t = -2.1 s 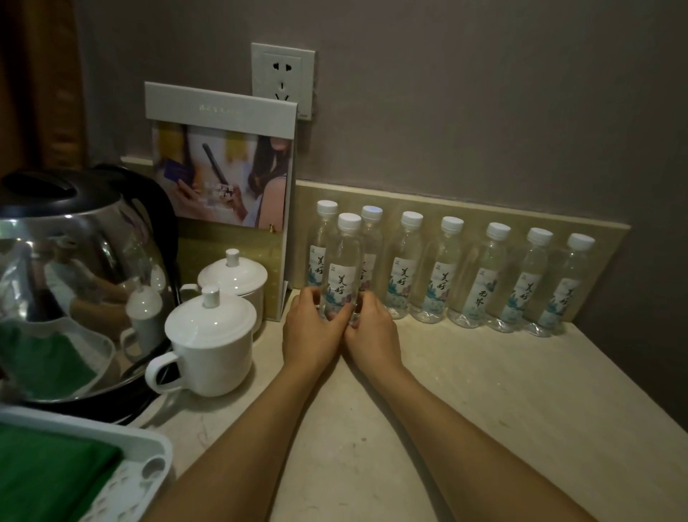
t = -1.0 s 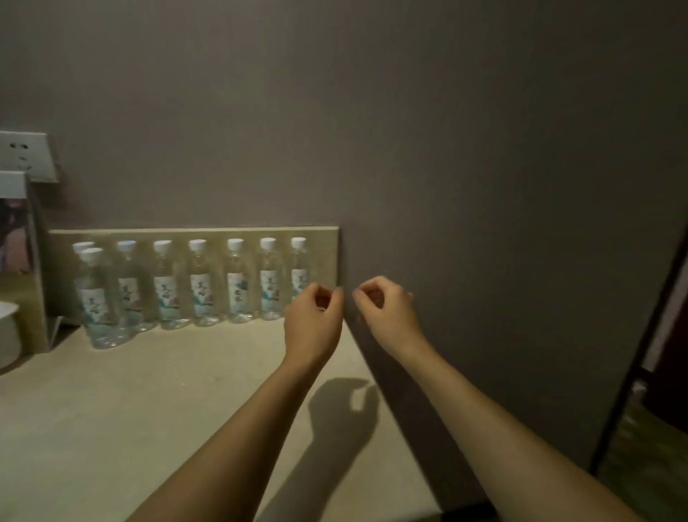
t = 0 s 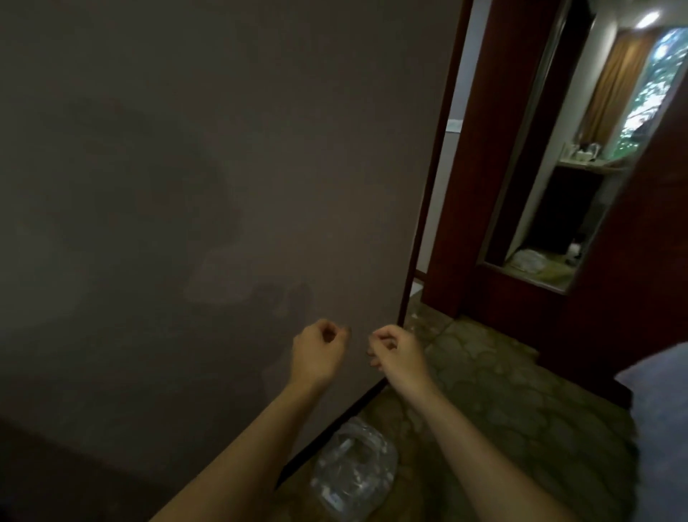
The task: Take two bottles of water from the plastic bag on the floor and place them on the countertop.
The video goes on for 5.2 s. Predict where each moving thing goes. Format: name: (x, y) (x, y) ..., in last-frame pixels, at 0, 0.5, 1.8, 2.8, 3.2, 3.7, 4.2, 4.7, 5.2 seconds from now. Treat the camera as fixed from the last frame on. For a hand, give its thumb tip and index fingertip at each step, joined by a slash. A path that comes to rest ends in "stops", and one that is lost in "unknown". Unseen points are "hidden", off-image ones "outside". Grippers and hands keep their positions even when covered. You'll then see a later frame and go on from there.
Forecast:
clear water bottle with white cap: hidden hidden hidden hidden (363, 440) (346, 436) (337, 449) (335, 454) (336, 448)
left hand: (346, 324)/(345, 341) (373, 351)/(375, 363) (361, 428)/(353, 427) (357, 441)/(352, 437) (353, 429)/(352, 439) unknown
right hand: (369, 337)/(367, 343) (396, 366)/(396, 366) (356, 449)/(353, 446) (357, 453)/(359, 450) (358, 431)/(357, 439) (351, 433)/(340, 443) (355, 447)/(352, 443) (355, 451)/(354, 443) (354, 453)/(348, 435)

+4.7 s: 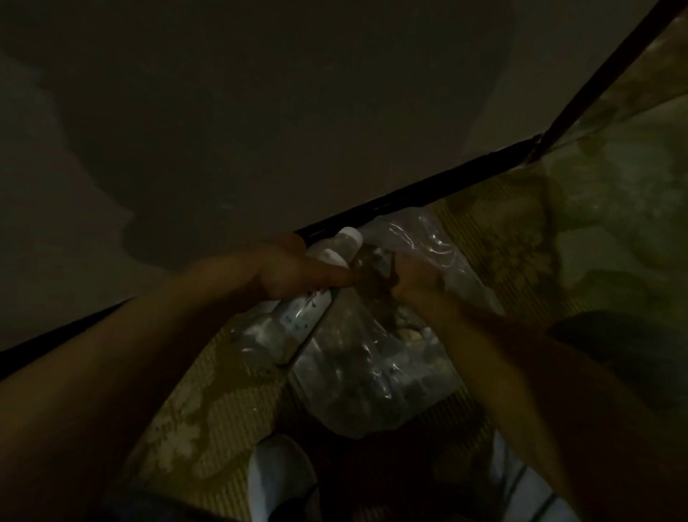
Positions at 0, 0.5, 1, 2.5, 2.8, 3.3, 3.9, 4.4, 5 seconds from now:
clear water bottle with white cap: (302, 300) (312, 283) (355, 284) hidden hidden hidden hidden hidden hidden
clear water bottle with white cap: hidden (380, 275) (442, 288) hidden hidden hidden hidden hidden hidden
left hand: (356, 273)/(325, 274) (375, 256)/(334, 248) (397, 242)/(373, 260) unknown
right hand: (390, 284)/(393, 264) (379, 299)/(376, 250) (438, 258)/(479, 247) unknown

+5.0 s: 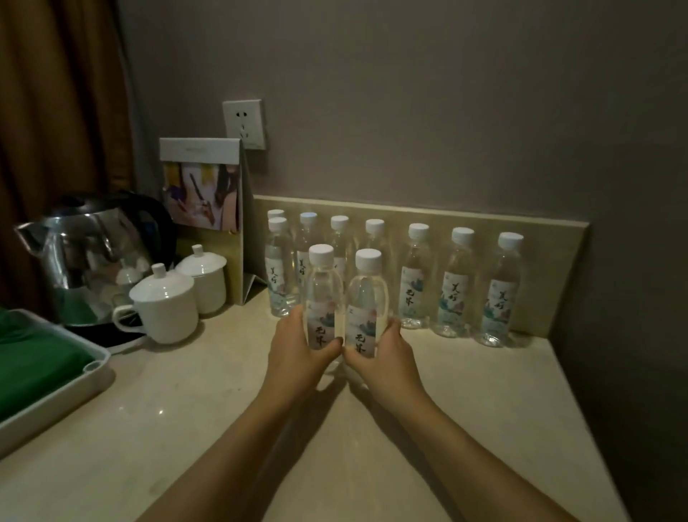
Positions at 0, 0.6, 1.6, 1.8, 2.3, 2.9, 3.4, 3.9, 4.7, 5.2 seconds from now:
clear water bottle with white cap: (323, 309) (309, 279) (313, 273) stops
clear water bottle with white cap: (365, 313) (342, 286) (340, 289) (341, 289) (342, 289) (346, 282) (347, 277) stops
left hand: (343, 340)/(330, 313) (316, 307)/(297, 292) (314, 307)/(298, 292) (314, 306)/(300, 291) (315, 305)/(305, 296) stops
right hand: (339, 345)/(372, 319) (318, 314)/(352, 300) (313, 311)/(353, 296) (316, 312)/(352, 296) (315, 313)/(352, 297) (325, 306)/(360, 303) (329, 299)/(360, 299) (328, 300)/(365, 296) (332, 304)/(363, 297) (333, 305)/(363, 296)

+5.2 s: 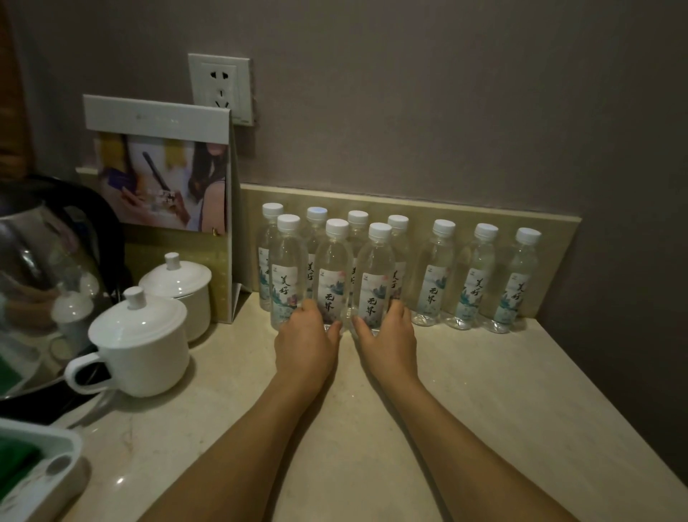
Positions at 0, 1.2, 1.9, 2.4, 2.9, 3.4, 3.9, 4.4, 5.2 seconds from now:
left hand: (339, 315)/(320, 307) (335, 315)/(322, 311) (430, 297)/(414, 306) outside outside outside outside outside outside
right hand: (357, 313)/(385, 299) (356, 323)/(383, 303) (439, 311)/(440, 310) outside outside outside outside outside outside

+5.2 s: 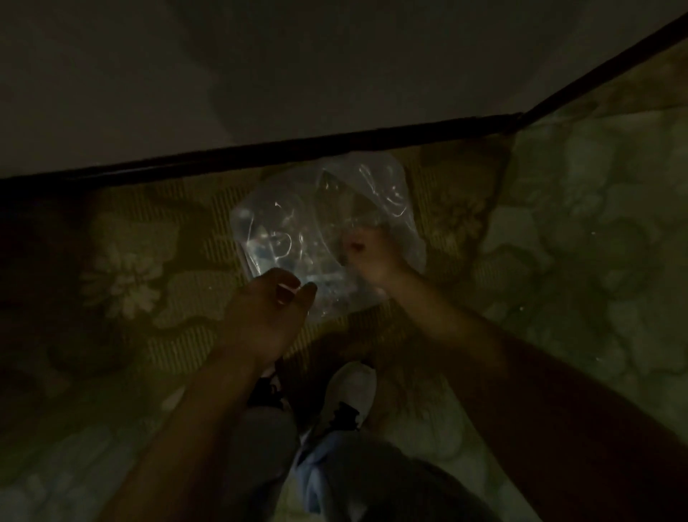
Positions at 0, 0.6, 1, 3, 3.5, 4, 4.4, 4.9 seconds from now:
clear water bottle with white cap: hidden hidden (337, 224) hidden (274, 278) (294, 305) (234, 388) hidden
clear water bottle with white cap: hidden hidden hidden hidden (330, 209) (366, 236) (429, 316) hidden
left hand: (315, 281)/(305, 285) (326, 264)/(311, 254) (346, 265)/(329, 257) unknown

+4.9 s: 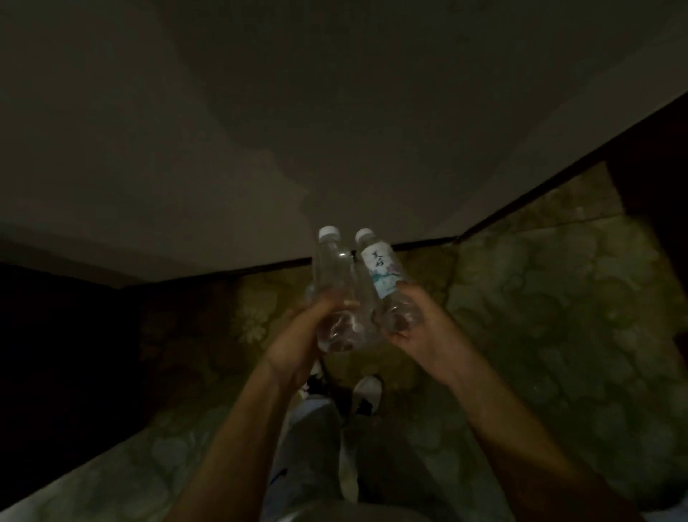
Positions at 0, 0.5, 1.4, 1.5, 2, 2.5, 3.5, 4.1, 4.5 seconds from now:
clear water bottle with white cap: (335, 288) (299, 282) hidden hidden hidden hidden hidden hidden hidden
clear water bottle with white cap: (384, 277) (392, 251) hidden hidden hidden hidden hidden hidden hidden
left hand: (343, 295)/(354, 304) (350, 313)/(339, 263) unknown
right hand: (393, 290)/(383, 292) (394, 340)/(380, 268) unknown

